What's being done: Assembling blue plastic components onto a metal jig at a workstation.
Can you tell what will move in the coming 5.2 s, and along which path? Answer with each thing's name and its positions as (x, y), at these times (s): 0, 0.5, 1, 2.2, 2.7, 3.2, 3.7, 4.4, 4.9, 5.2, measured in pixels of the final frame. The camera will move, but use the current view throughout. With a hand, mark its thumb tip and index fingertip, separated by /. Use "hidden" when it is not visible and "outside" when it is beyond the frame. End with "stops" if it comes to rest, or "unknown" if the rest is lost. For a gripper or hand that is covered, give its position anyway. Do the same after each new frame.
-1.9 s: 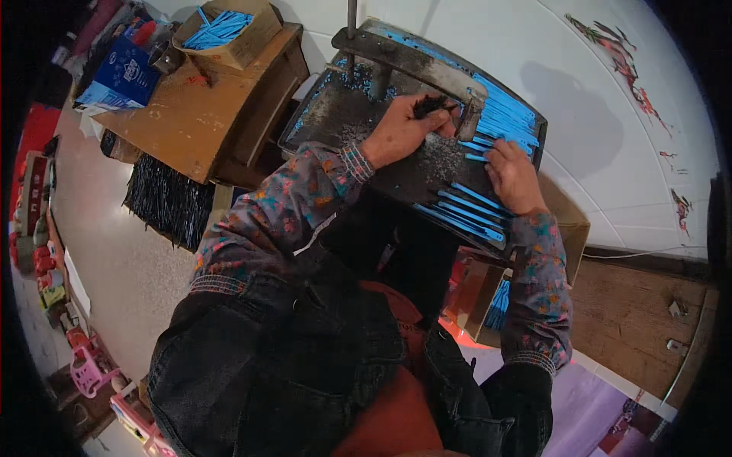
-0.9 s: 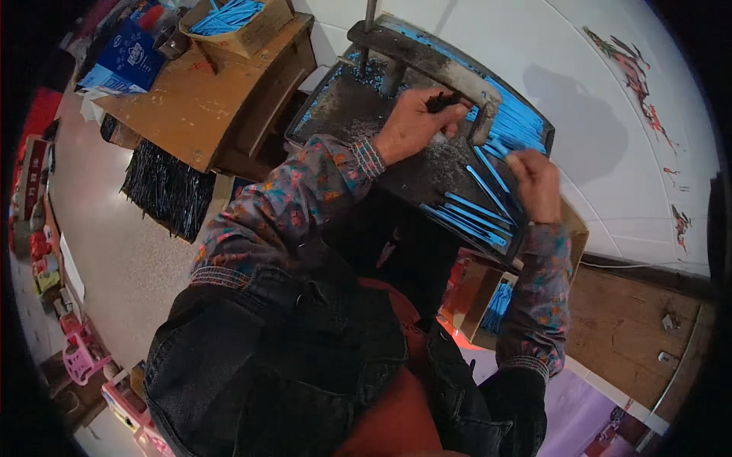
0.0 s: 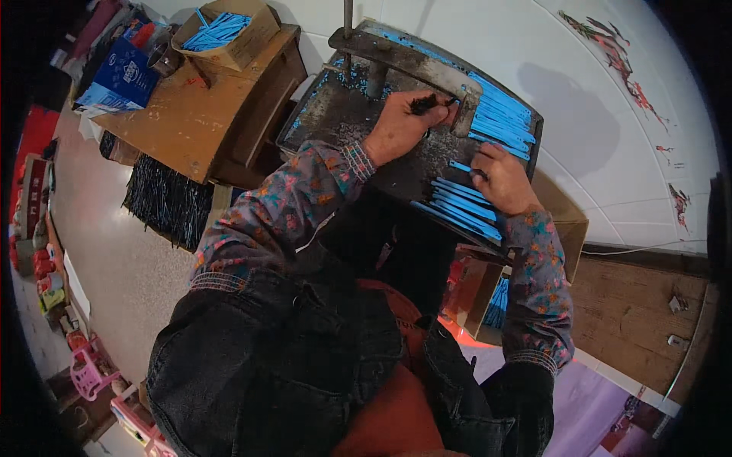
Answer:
blue plastic strip: (463, 168) (466, 189) (466, 189) (466, 189) (466, 189) hidden hidden hidden hidden hidden
blue plastic strip: hidden (492, 130) (486, 186) (486, 186) (486, 186) hidden hidden hidden hidden hidden
blue plastic strip: hidden hidden hidden (480, 130) (474, 147) (478, 120) (477, 121) (482, 171) (472, 174) (470, 174)
right hand: (476, 171)/(477, 164) (473, 134)/(473, 133) (487, 152)/(488, 148) (486, 153)/(484, 145) (487, 158)/(486, 147) (478, 131)/(481, 113) (475, 131)/(473, 126) (491, 153)/(488, 152) (486, 179)/(480, 172) (487, 182)/(483, 175)

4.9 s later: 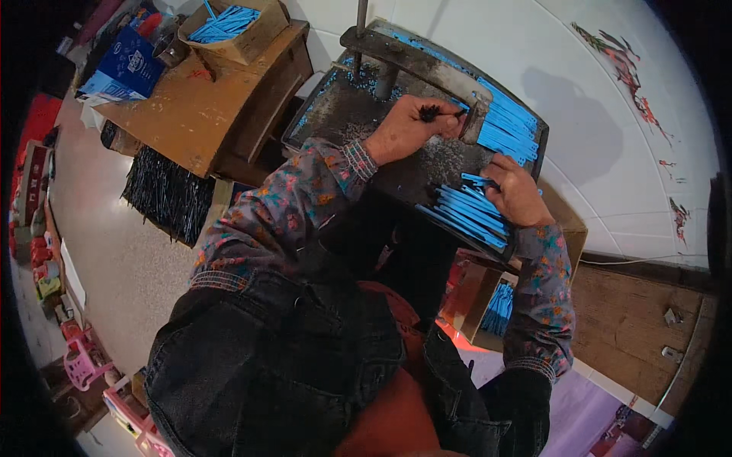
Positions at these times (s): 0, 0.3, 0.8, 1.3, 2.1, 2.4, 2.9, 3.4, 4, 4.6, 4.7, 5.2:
bundle of thin black strips: (429, 113) (428, 110) (430, 107) (433, 108) (437, 112) (414, 115) (405, 120) (400, 108) (405, 107) (166, 30) (158, 28) (429, 121)
blue plastic strip: hidden hidden (478, 159) (484, 136) (486, 136) (467, 157) (471, 181) (466, 188) (480, 168) (226, 2) (210, 5) hidden
left hand: (456, 123)/(462, 124) (454, 120)/(461, 120) (455, 123)/(460, 116) (456, 121)/(460, 118) (453, 124)/(457, 123) (447, 122)/(457, 116) (438, 133)/(443, 126) (435, 122)/(438, 128) (438, 121)/(446, 120) (199, 13)/(216, 10) (206, 6)/(221, 3) (446, 132)/(454, 136)
right hand: (491, 185)/(485, 178) (491, 189)/(488, 181) (488, 166)/(485, 157) (486, 135)/(486, 132) (486, 144)/(487, 140) (459, 165)/(464, 162) (465, 186)/(464, 175) (463, 195)/(462, 176) (466, 178)/(471, 163) (470, 173)/(469, 146) (484, 175)/(482, 153) (489, 161)/(485, 150)

